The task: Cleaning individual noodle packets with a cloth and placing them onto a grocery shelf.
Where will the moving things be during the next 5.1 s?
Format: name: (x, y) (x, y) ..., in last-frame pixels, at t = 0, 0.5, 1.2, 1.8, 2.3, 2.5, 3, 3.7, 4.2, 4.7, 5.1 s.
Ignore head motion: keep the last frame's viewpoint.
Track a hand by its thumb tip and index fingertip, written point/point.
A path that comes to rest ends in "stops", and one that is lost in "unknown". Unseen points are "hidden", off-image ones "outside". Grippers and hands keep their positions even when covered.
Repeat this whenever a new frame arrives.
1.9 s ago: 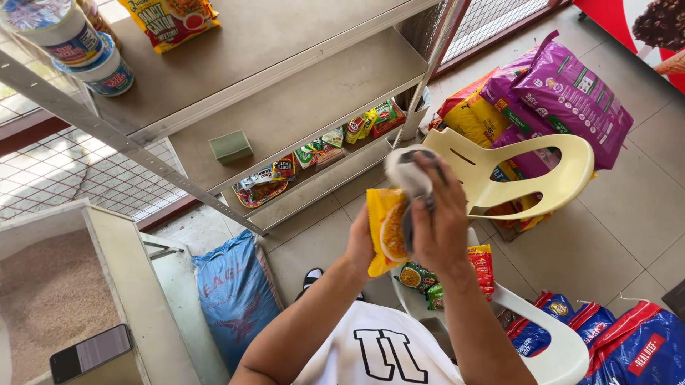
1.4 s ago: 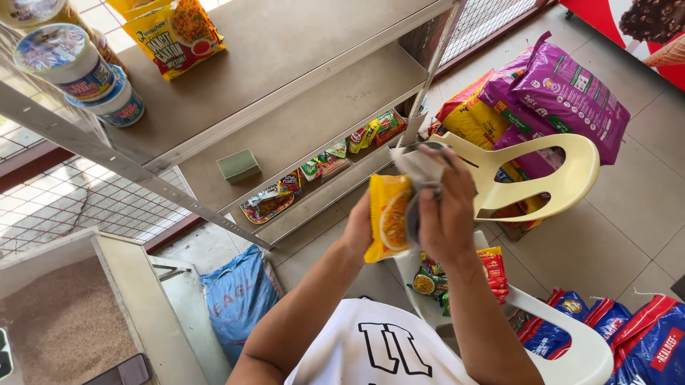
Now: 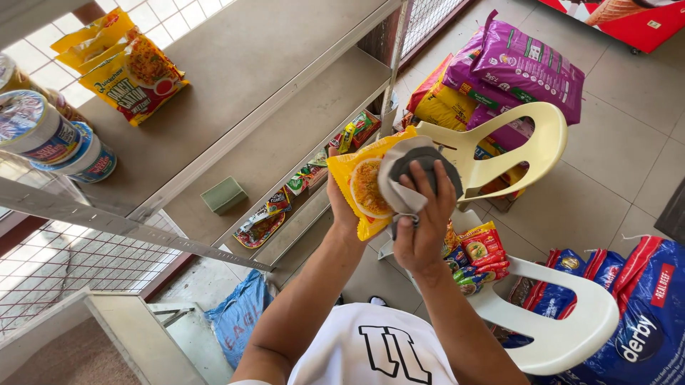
yellow noodle packet: (370, 184) (387, 178) (396, 208) (410, 195) (411, 192) (384, 203) (351, 192) (327, 189) (352, 185) (367, 192) (370, 199)
round grey cleaning cloth: (417, 176) (433, 194) (458, 186) (464, 210) (416, 250) (411, 201) (375, 170) (337, 169) (375, 162) (399, 170) (404, 179)
left hand: (326, 152)/(377, 144) (349, 162)/(400, 152) (367, 169)/(422, 160) (369, 180)/(422, 165) (358, 175)/(409, 172) (354, 174)/(393, 169) (333, 176)/(370, 167) (323, 169)/(351, 160) (321, 163)/(364, 152) (335, 171)/(375, 159) (336, 175)/(384, 161)
right hand: (402, 218)/(398, 181) (421, 239)/(415, 197) (451, 229)/(430, 192) (474, 244)/(454, 211) (418, 299)/(393, 266) (414, 241)/(391, 208) (387, 166)/(377, 141) (332, 193)/(321, 162) (378, 176)/(377, 147) (397, 187)/(394, 152) (401, 219)/(387, 185)

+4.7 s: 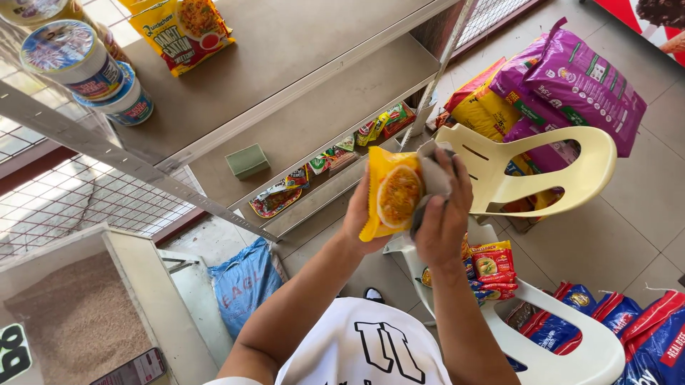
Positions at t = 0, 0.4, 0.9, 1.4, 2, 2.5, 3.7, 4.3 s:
yellow noodle packet: (393, 194) (395, 201) (433, 220) (454, 222) (435, 219) (401, 216) (336, 195) (343, 210)
round grey cleaning cloth: (433, 180) (436, 190) (467, 219) (490, 245) (478, 218) (439, 186) (362, 156) (369, 184)
left hand: (365, 166)/(407, 162) (365, 170)/(416, 165) (418, 201)/(445, 180) (455, 217)/(439, 202) (419, 223)/(435, 206) (350, 186)/(412, 184) (310, 164)/(353, 157) (320, 177)/(357, 165)
right hand: (429, 198)/(432, 160) (426, 229)/(417, 192) (463, 249)/(466, 205) (531, 222)/(491, 199) (490, 228)/(477, 193) (430, 222)/(415, 191) (348, 188)/(346, 153) (359, 206)/(355, 173)

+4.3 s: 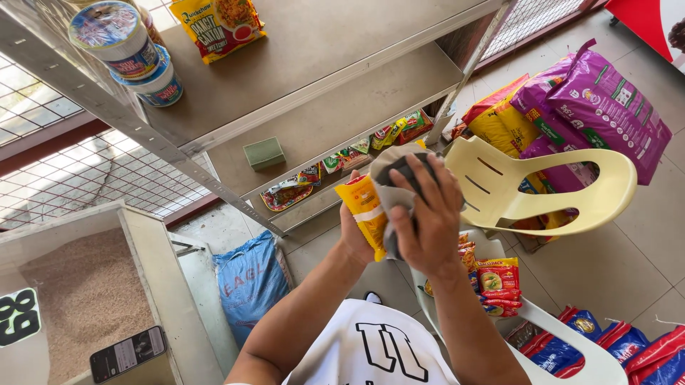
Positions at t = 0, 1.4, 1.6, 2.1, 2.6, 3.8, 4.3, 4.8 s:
yellow noodle packet: (370, 211) (460, 264) (459, 270) (466, 265) (450, 246) (371, 182) (352, 183) (372, 165)
round grey cleaning cloth: (405, 187) (508, 258) (526, 246) (526, 243) (510, 224) (440, 186) (388, 174) (340, 187)
left hand: (350, 176)/(389, 167) (426, 220)/(483, 225) (436, 228)/(471, 223) (431, 221)/(478, 221) (416, 200)/(468, 201) (328, 148)/(384, 150) (331, 151)/(381, 155) (348, 162)/(386, 163)
right hand: (392, 209)/(391, 175) (482, 301)/(471, 266) (505, 278)/(501, 242) (514, 265)/(506, 230) (490, 256)/(479, 219) (451, 197)/(443, 174) (375, 211)/(372, 176) (336, 233)/(321, 203)

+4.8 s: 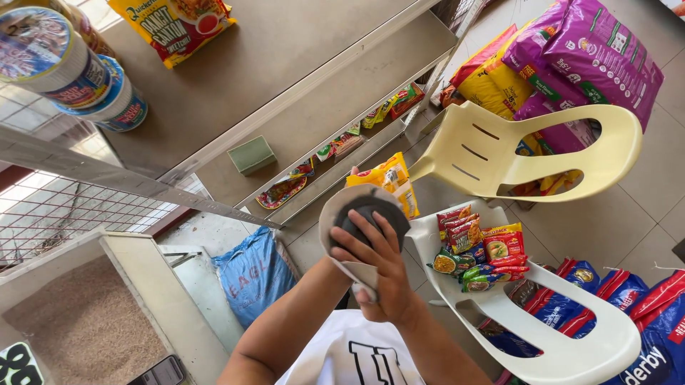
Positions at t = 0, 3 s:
yellow noodle packet: (387, 185) (292, 84)
round grey cleaning cloth: (362, 227) (417, 281)
left hand: (356, 178)/(398, 175) (399, 172)/(395, 150)
right hand: (366, 286)/(340, 246) (444, 273)/(426, 270)

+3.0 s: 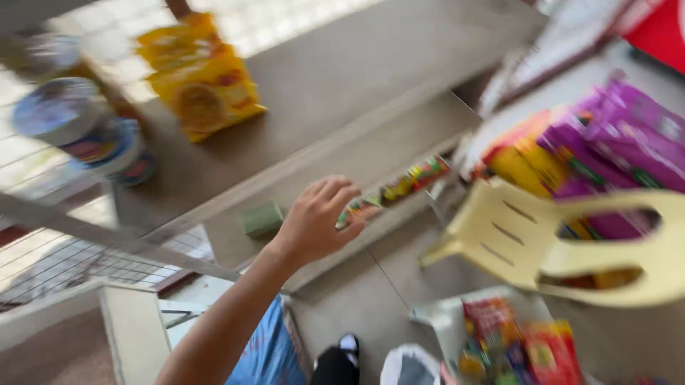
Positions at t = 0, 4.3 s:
round grey cleaning cloth: (412, 367) outside
red pancit canton noodle packet: (491, 321) (496, 364)
left hand: (359, 221)/(354, 191) (448, 338)/(505, 356)
right hand: (448, 361)/(426, 353) outside

